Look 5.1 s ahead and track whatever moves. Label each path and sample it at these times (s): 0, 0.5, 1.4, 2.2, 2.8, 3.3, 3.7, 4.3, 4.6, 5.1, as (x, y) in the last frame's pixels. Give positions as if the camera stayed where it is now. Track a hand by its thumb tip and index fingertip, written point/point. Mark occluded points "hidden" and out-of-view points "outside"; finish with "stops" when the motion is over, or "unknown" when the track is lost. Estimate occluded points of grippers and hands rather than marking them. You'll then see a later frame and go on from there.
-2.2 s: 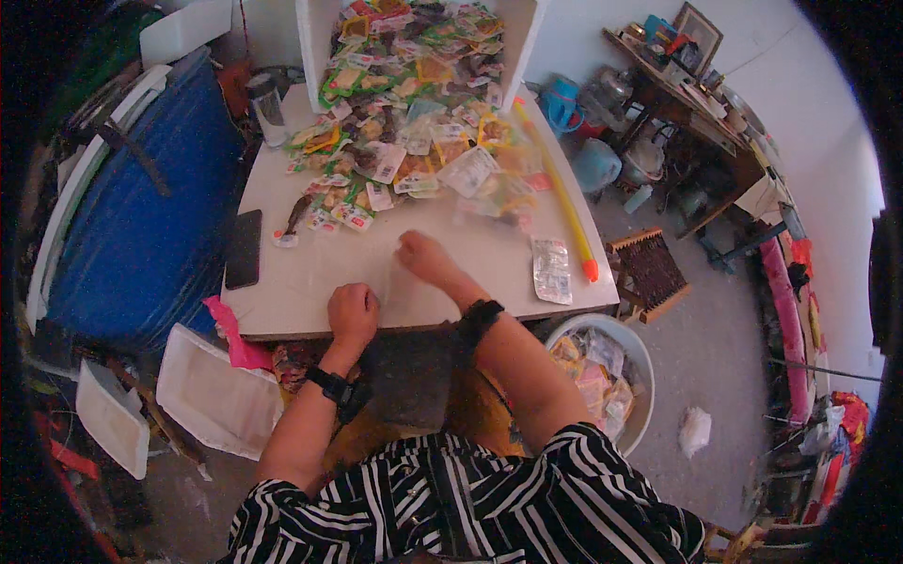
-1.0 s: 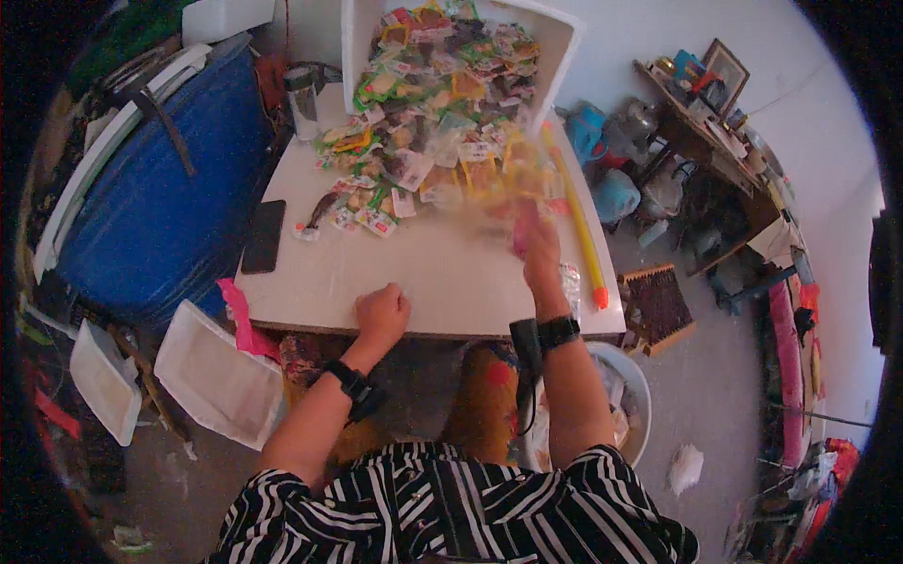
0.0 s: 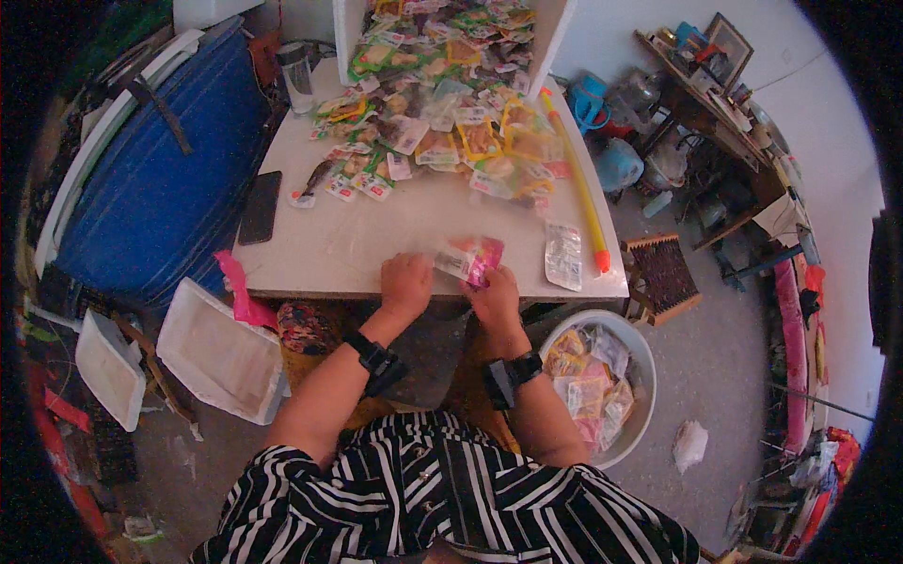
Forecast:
pink snack packet with silver back: (467, 259) (427, 261) (404, 240) (419, 262) (612, 382) (625, 384) hidden hidden hidden hidden
clear plastic bag: (378, 248) (393, 253) (393, 237) (409, 260) (615, 377) (625, 383) hidden hidden hidden hidden
clear plastic bag: hidden hidden hidden hidden hidden hidden hidden hidden (234, 355) (201, 333)
left hand: (428, 266)/(421, 268) (434, 274)/(431, 266) (416, 282)/(414, 267) (435, 305)/(431, 298) (349, 354)/(344, 341) (311, 338)/(305, 328) (271, 365)/(262, 357) (245, 367)/(237, 362) (245, 368)/(239, 369) (200, 345)/(201, 351)
right hand: (471, 280)/(477, 269) (453, 268)/(452, 274) (544, 272)/(567, 258) (454, 259)/(454, 256) (638, 350)/(634, 344) (639, 388)/(642, 387) (597, 397)/(601, 396) (499, 328)/(501, 318) (494, 331)/(494, 323) (484, 328)/(485, 322)

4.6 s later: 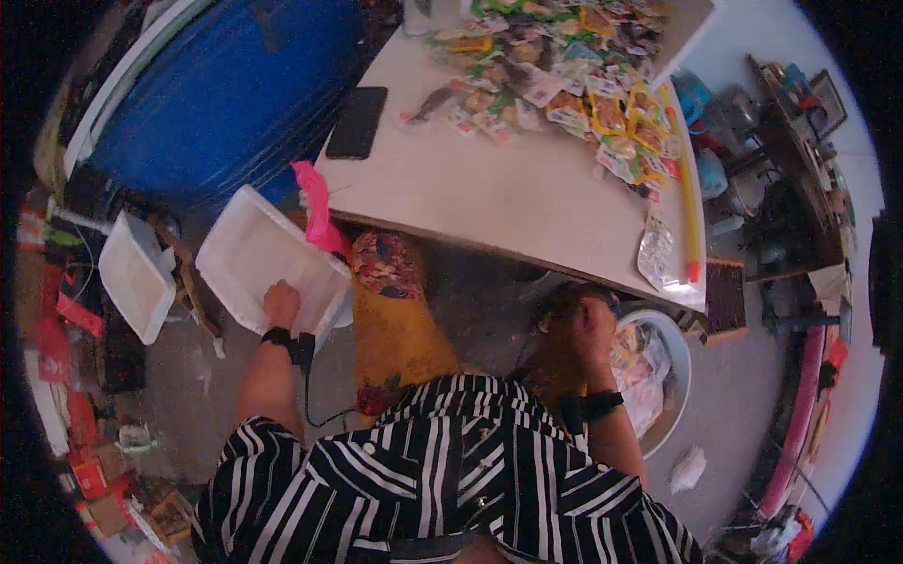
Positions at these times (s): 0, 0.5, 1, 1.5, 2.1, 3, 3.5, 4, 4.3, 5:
clear plastic bag: (282, 275) (255, 248) (502, 186) (525, 204) stops
left hand: (292, 290)/(284, 290) (251, 261)/(251, 268) (505, 215)/(499, 213) (531, 219)/(530, 226) (526, 227)/(527, 230) (527, 224)/(522, 228) (526, 222)/(523, 227) (525, 226)/(524, 223) stops
right hand: (581, 309)/(583, 302) (576, 305)/(578, 299) (546, 232)/(541, 228) (538, 217)/(530, 222) (535, 219)/(528, 227) (525, 247)/(531, 238) (523, 241)/(528, 236) (526, 239)/(530, 233) (533, 227)/(530, 230) (535, 230)/(533, 235)

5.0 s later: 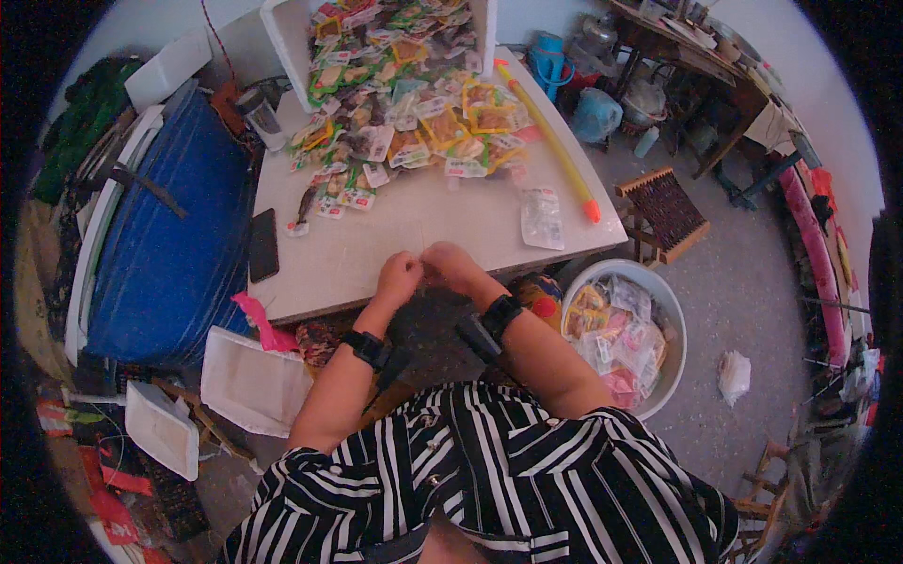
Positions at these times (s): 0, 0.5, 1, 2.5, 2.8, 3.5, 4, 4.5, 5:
pink snack packet with silver back: (542, 217) (542, 217) (534, 219) (430, 269) (408, 251) (451, 275) (634, 321) (612, 349) hidden
clear plastic bag: (409, 245) (381, 242) (375, 245) (417, 265) (403, 248) (445, 280) (634, 321) (612, 347) hidden
left hand: (420, 265)/(414, 265) (401, 258)/(395, 254) (412, 266)/(409, 258) (444, 276)/(445, 270) (444, 277)/(444, 274) (440, 328)/(440, 316) (388, 349)/(386, 340) (344, 349)/(341, 342) (297, 396)/(283, 390)
right hand: (422, 262)/(424, 266) (416, 259)/(421, 257) (511, 251)/(527, 226) (463, 285)/(464, 288) (447, 275)/(445, 273) (458, 275)/(456, 278) (652, 292)/(645, 290) (616, 344)/(610, 346) (556, 287)/(560, 276)

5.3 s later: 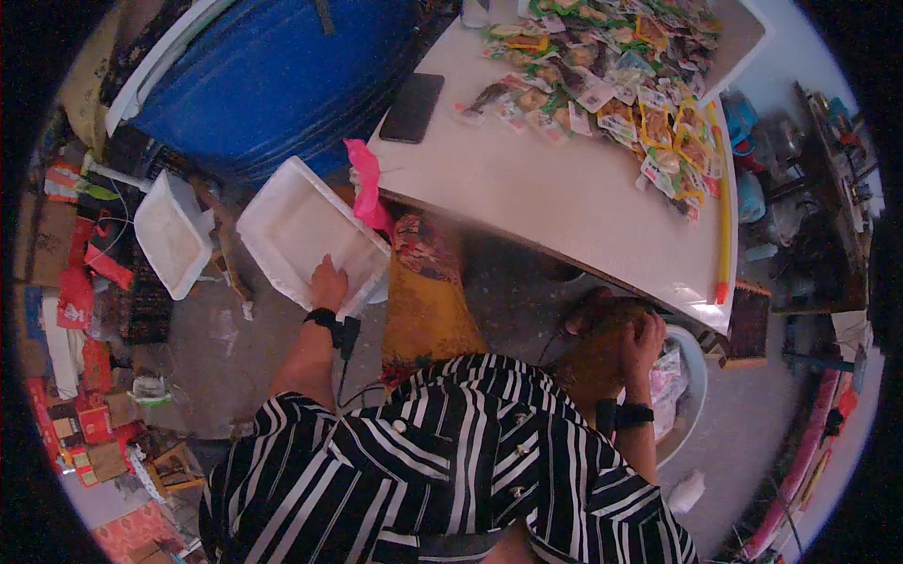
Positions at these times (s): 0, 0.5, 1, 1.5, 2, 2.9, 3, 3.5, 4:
clear plastic bag: hidden (320, 254) (314, 247) (366, 151) (545, 179) (546, 181) (535, 175) (523, 170) (520, 174)
left hand: (341, 272)/(328, 260) (331, 263)/(330, 264) (321, 256)/(319, 254) (386, 196)/(384, 190) (538, 208)/(534, 206) (544, 208)/(537, 197) (544, 201)/(538, 191) (543, 214)/(534, 208) (554, 218)/(545, 208)
right hand: (632, 324)/(645, 313) (626, 319)/(638, 308) (625, 316)/(638, 306) (598, 293)/(607, 282) (539, 199)/(538, 204) (544, 202)/(544, 202) (548, 201)/(548, 202) (652, 180)/(654, 173) (669, 190)/(671, 198)

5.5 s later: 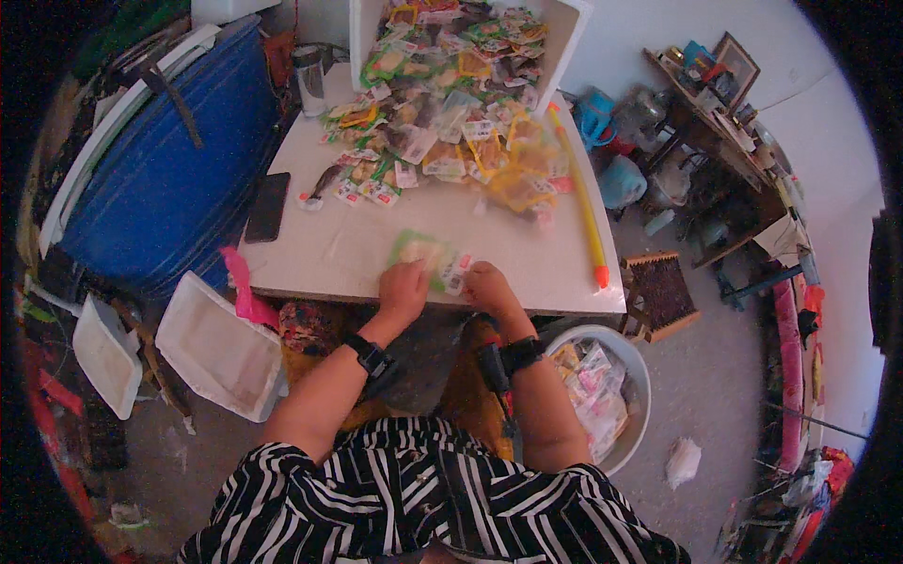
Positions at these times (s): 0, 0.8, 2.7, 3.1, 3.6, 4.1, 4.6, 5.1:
green snack packet: (430, 261) (391, 240) (386, 241) (388, 242) (388, 242) (387, 240) (382, 239) (386, 248)
green snack packet: hidden hidden (392, 184) (392, 184) (392, 184) (392, 184) (377, 182) (410, 223)
yellow snack packet: (446, 161) (446, 161) (463, 213) (487, 205) (495, 185) (486, 158) stops
yellow snack packet: hidden hidden (499, 206) (499, 215) (498, 227) (488, 211) (496, 199) (496, 199)
small pale pink packet: hidden hidden (435, 250) (438, 230) (439, 191) hidden hidden hidden
left hand: (424, 273)/(424, 262) (423, 278)/(420, 279) (424, 280)/(422, 286) (427, 282)/(423, 282) stops
right hand: (464, 288)/(468, 284) (448, 251)/(449, 248) (493, 248)/(494, 245) (499, 241)/(500, 239) (506, 206)/(511, 195) (484, 236)/(492, 226) (370, 176)/(379, 152) (405, 203)/(403, 197)

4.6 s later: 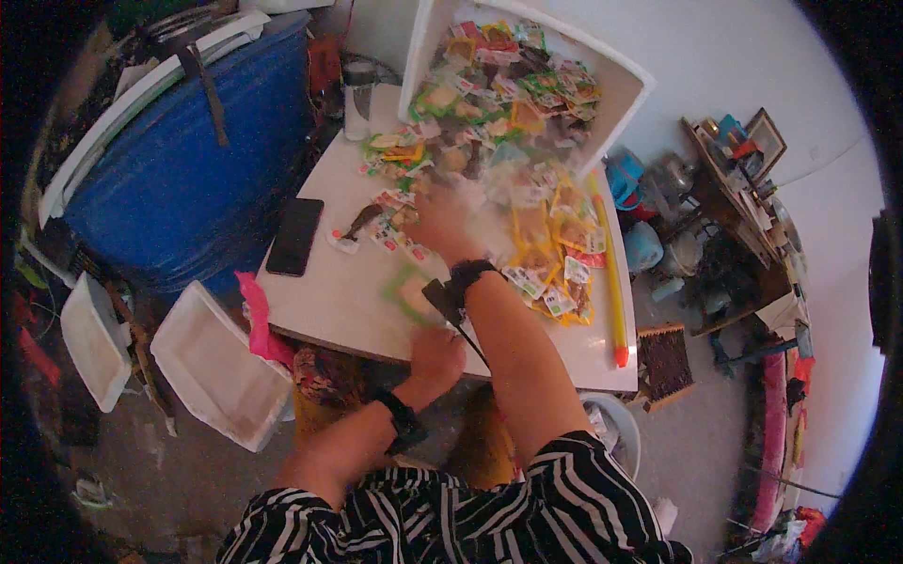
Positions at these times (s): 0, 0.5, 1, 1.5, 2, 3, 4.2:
green snack packet: (415, 293) (417, 303) (417, 301) (420, 303) (421, 305) (420, 306) (421, 316)
green snack packet: (419, 233) (444, 279) (452, 261) stops
right hand: (410, 222)/(423, 198) (439, 254)/(437, 247) (444, 234)/(446, 212) (465, 200)/(475, 204) (444, 230)/(446, 221) (464, 214)/(469, 213) (547, 370)/(539, 356)

